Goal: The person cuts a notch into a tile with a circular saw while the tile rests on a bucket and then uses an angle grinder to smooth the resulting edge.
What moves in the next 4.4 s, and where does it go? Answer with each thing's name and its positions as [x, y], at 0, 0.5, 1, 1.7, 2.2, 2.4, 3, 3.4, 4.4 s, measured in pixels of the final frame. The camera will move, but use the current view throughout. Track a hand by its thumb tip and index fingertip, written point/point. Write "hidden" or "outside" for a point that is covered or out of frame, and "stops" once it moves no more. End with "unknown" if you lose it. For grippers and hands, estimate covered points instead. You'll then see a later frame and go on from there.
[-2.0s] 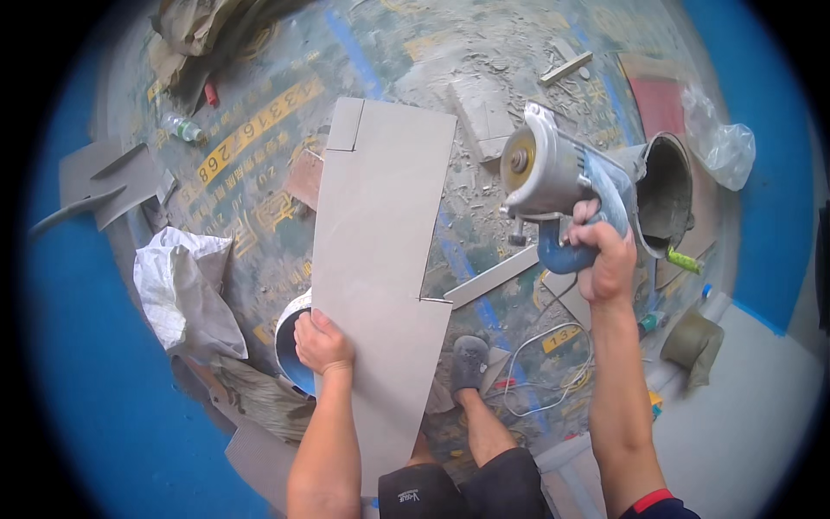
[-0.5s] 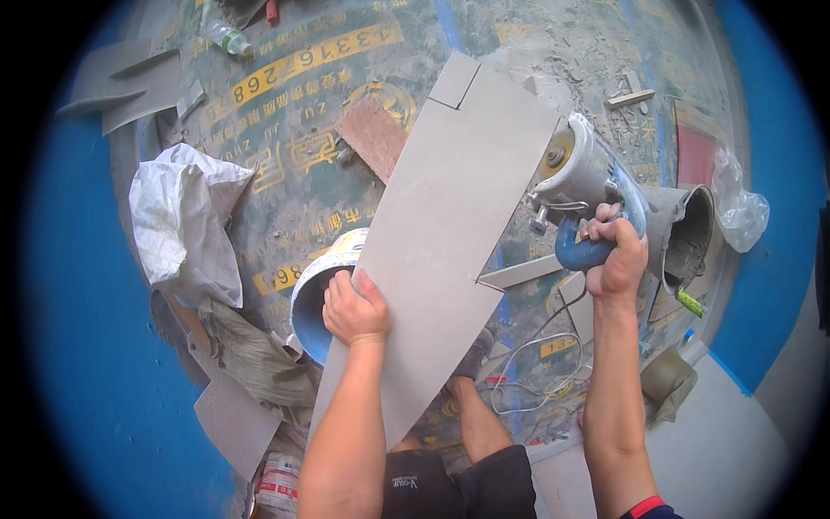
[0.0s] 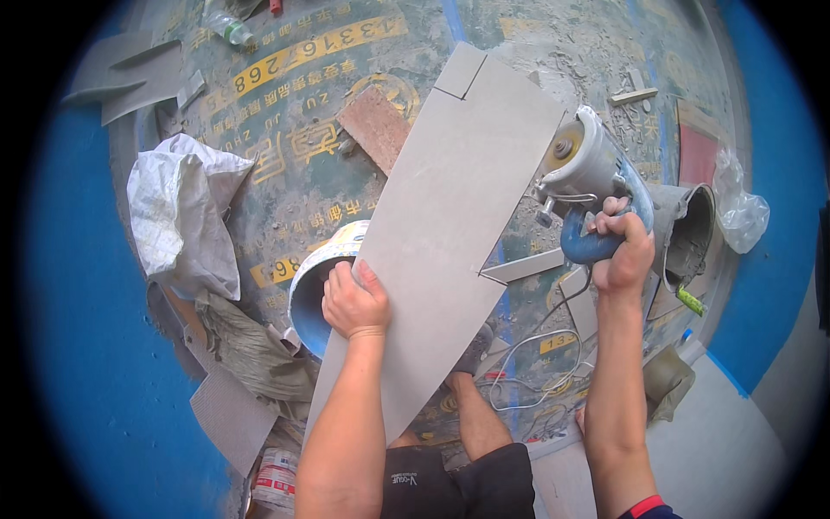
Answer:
circular saw with blue handle: [593, 183] [591, 186] [585, 196] [579, 208] [575, 214] [573, 217] [570, 225] [569, 230] [560, 241]
right hand: [615, 219]/[619, 210] [613, 224]/[616, 211] [609, 235]/[612, 223] [603, 249]/[606, 235] [598, 256]/[602, 243] [597, 259]/[601, 246] [593, 268]/[597, 254] [593, 274]/[597, 261] [586, 284]/[593, 277]

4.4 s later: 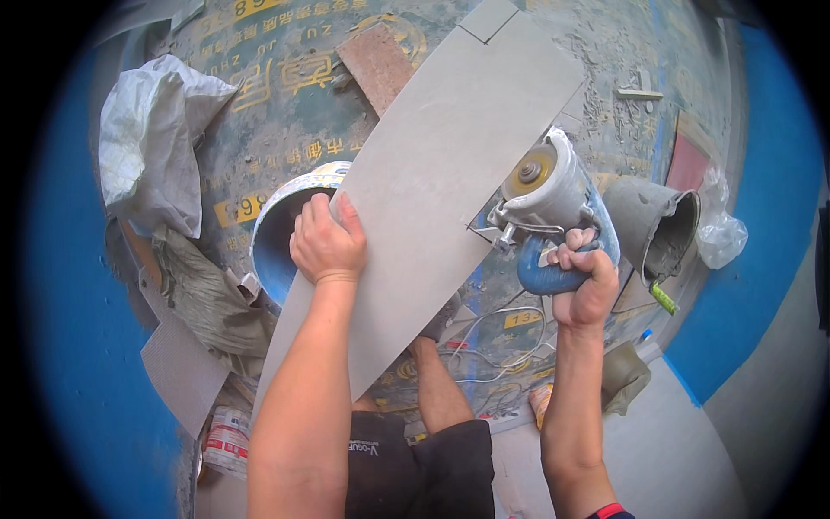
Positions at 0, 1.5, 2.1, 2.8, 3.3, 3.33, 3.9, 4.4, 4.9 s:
large light grey notched tile: [415, 183] [412, 190] [410, 188] [410, 189] [409, 188] [408, 189] [411, 193] [396, 215] [396, 216]
circular saw with blue handle: [558, 208] [541, 226] [536, 232] [528, 239] [525, 243] [524, 244] [601, 284] [599, 244] [588, 229]
right hand: [580, 256]/[587, 250] [567, 273]/[574, 259] [563, 280]/[569, 267] [555, 287]/[562, 279] [549, 292]/[556, 281] [548, 293]/[555, 281] [631, 338]/[632, 312] [634, 295]/[620, 268] [634, 292]/[625, 271]

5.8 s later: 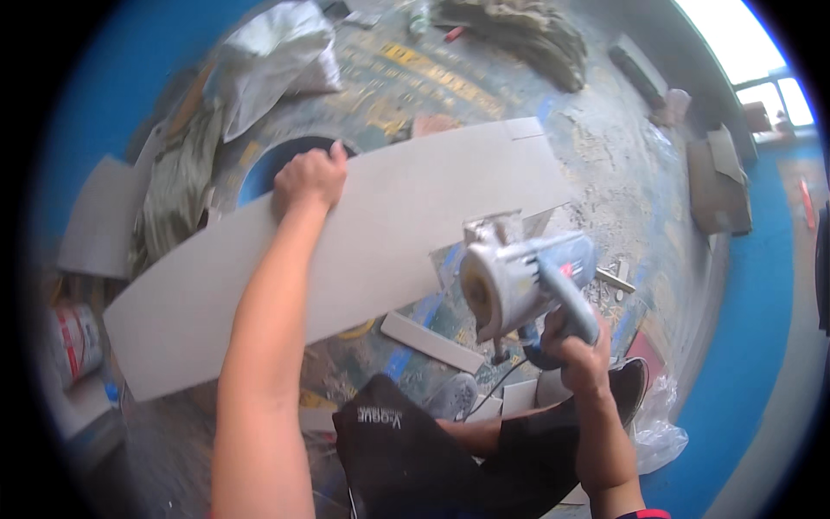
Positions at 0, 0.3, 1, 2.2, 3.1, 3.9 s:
left hand: [337, 143]/[322, 165] [346, 141]/[328, 164] [349, 134]/[329, 158] [350, 131]/[329, 155] stops
right hand: [560, 343]/[555, 327] [557, 336]/[554, 325] [552, 327]/[548, 312] stops

